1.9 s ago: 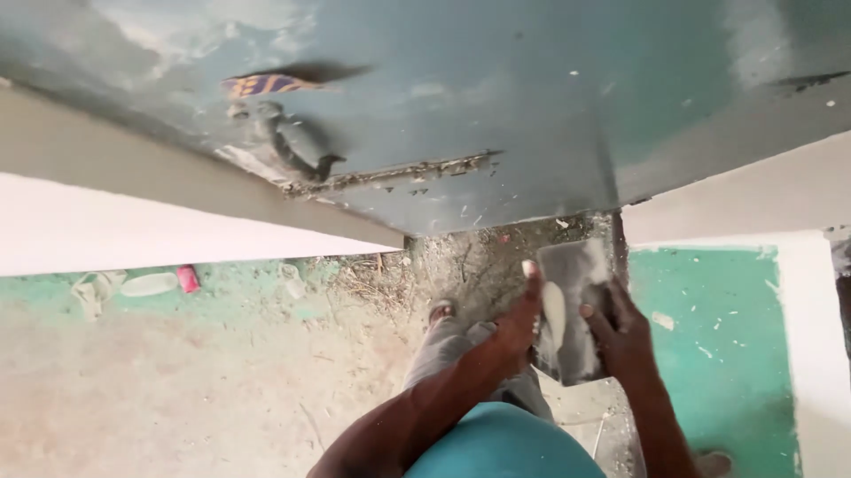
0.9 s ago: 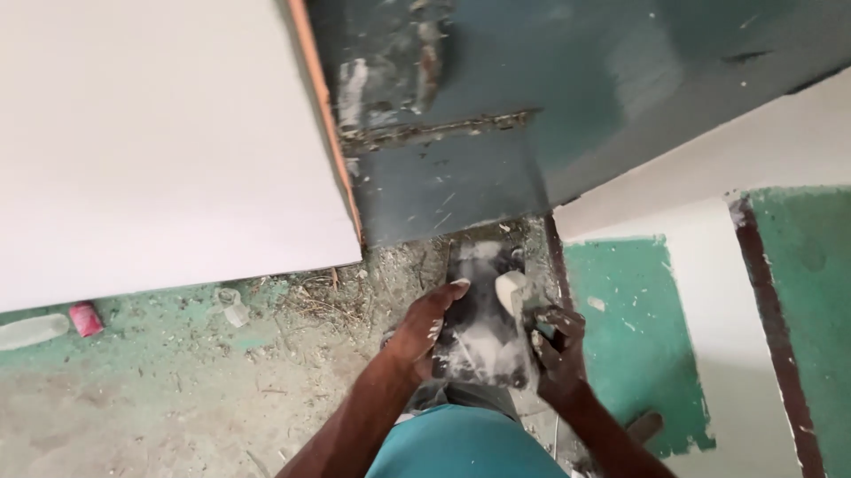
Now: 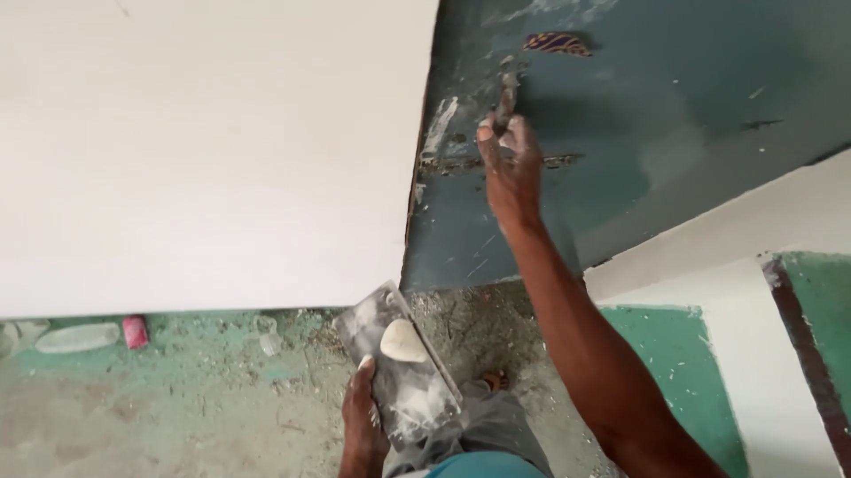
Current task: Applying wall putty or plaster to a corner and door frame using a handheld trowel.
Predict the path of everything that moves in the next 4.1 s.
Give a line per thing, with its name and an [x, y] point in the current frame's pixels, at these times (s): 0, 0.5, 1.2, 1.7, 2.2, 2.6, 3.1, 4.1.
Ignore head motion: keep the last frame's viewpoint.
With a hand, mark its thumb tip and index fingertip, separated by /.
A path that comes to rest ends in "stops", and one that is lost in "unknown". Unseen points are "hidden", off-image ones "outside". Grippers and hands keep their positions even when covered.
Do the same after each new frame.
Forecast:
steel putty blade with putty blob: [399, 361] [371, 402] [471, 464] [496, 440] [485, 393] [479, 372] [497, 322] [492, 284]
gray metal door: [585, 133] [599, 172] [774, 402] [724, 402] [683, 402] stops
left hand: [368, 363]/[388, 357] [343, 413]/[356, 406] outside/[451, 474] [472, 446]/[478, 410] [468, 392]/[473, 387] [466, 366]/[464, 366] [481, 320]/[486, 319] [475, 280]/[483, 277]
right hand: [490, 133]/[494, 123] [535, 232]/[536, 224] outside unknown

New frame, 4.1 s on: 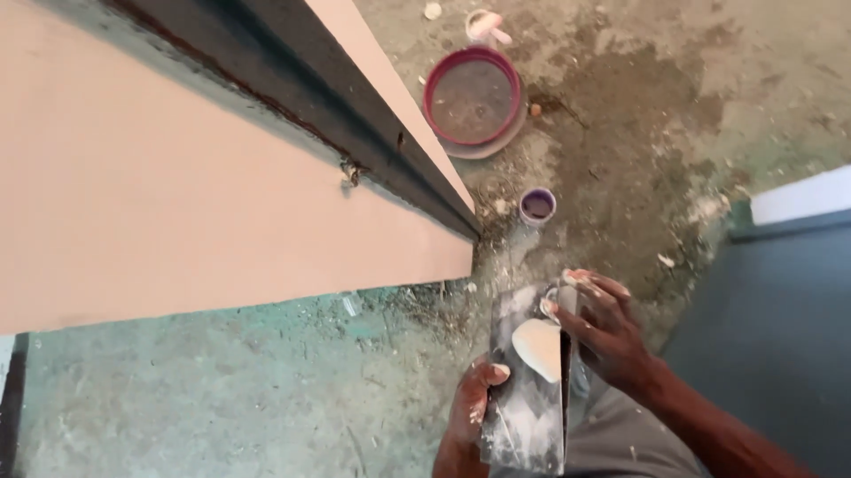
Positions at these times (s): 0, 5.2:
right hand: [570, 319]/[549, 303] [447, 214]/[415, 221]

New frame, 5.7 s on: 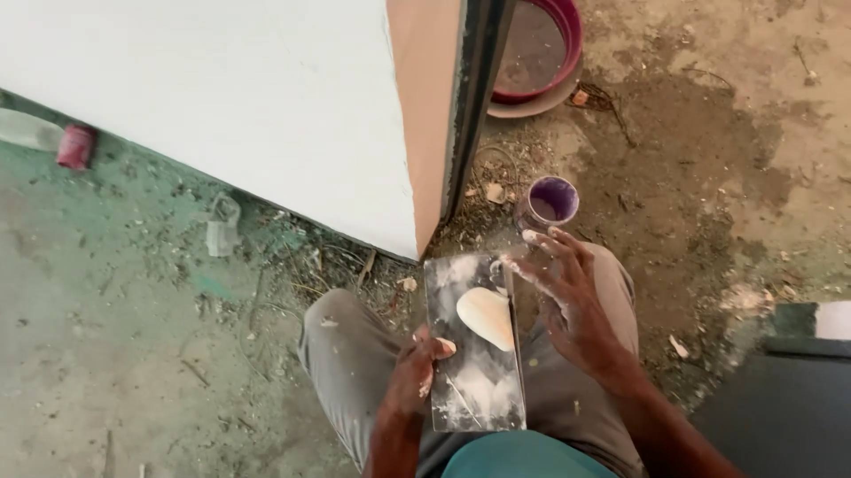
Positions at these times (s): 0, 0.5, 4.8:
right hand: [549, 290]/[511, 257] [545, 318]/[507, 290] [528, 144]/[506, 96]

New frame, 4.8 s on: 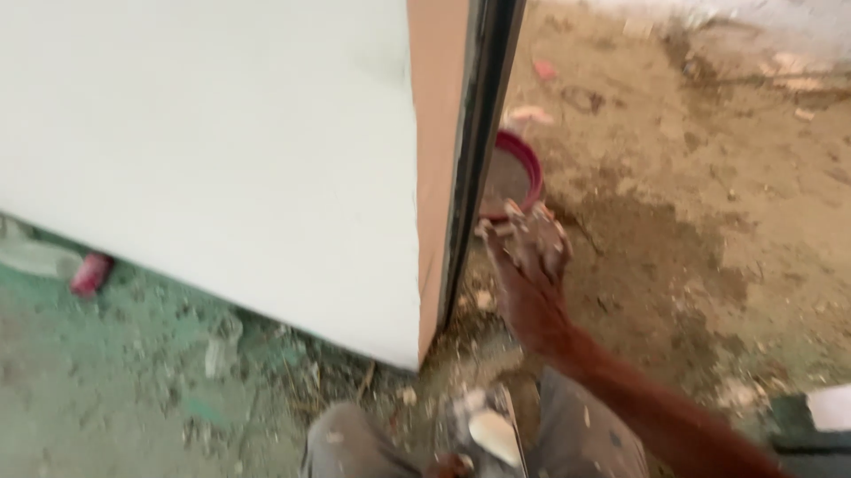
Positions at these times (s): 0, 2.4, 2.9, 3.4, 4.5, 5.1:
right hand: [508, 261]/[486, 227] outside [524, 90]/outside [491, 183]/[484, 107] [532, 428]/[497, 390] [526, 433]/[493, 404]

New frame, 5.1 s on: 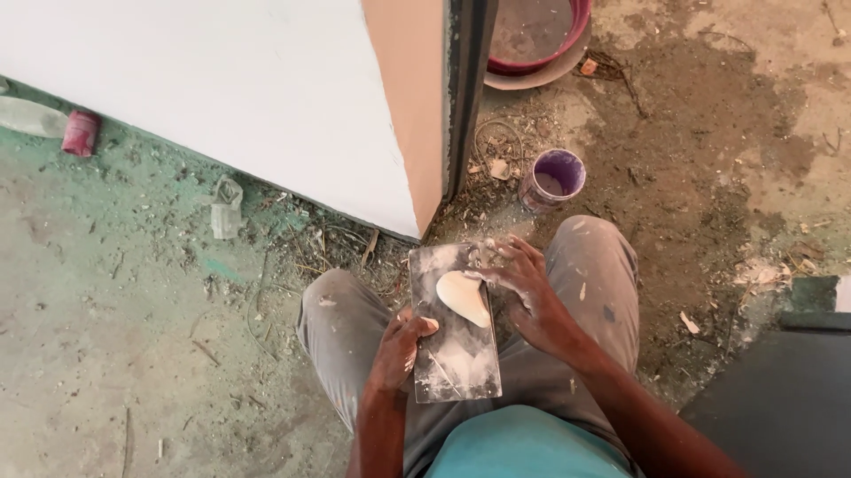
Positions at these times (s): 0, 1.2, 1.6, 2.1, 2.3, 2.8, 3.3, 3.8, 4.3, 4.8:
steel putty blade with putty blob: [455, 323] [425, 335] [432, 331] [436, 333] [438, 335] [437, 339] [441, 341] [437, 345] [447, 340] [447, 322]
left hand: [429, 325]/[437, 317] [403, 345]/[412, 329] [407, 342]/[418, 327] [414, 340]/[425, 326] [414, 339]/[423, 330] [410, 340]/[421, 335] [418, 343]/[422, 340] [414, 345]/[423, 338] [422, 340]/[425, 340] [421, 325]/[424, 322]
right hand: [514, 299]/[481, 271] [476, 55]/[466, 64] outside [465, 64]/outside [471, 51]/outside [467, 166]/[452, 115] [452, 24]/outside [461, 105]/[458, 39] [478, 222]/[464, 189] [504, 299]/[470, 266]

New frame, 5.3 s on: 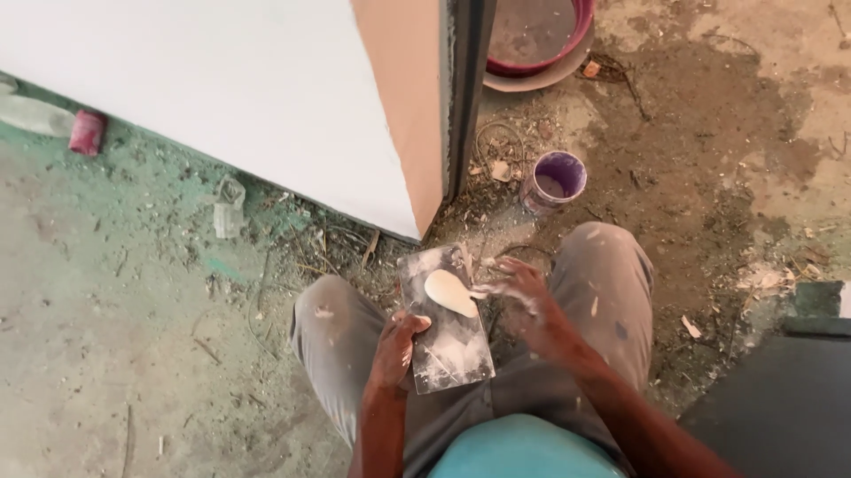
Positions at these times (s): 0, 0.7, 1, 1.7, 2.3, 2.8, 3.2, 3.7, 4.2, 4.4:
steel putty blade with putty blob: [447, 319] [382, 344] [385, 343] [384, 331] [382, 330] [379, 337] [381, 340] [434, 322] [449, 317] [450, 315]
left hand: [420, 321]/[430, 314] [365, 352]/[376, 328] [369, 349]/[375, 326] [370, 335]/[377, 314] [363, 337]/[375, 322] [362, 343]/[374, 325] [361, 347]/[372, 328] [410, 328]/[419, 321] [428, 321]/[437, 311] [427, 319]/[434, 313]
right hand: [512, 306]/[488, 282] [455, 175]/[448, 162] [455, 168]/[456, 160] [478, 67]/[473, 84] [443, 152]/[467, 80] [447, 156]/[446, 103] [461, 204]/[449, 160] [497, 255]/[484, 230] [498, 308]/[470, 276] [507, 317]/[477, 286]

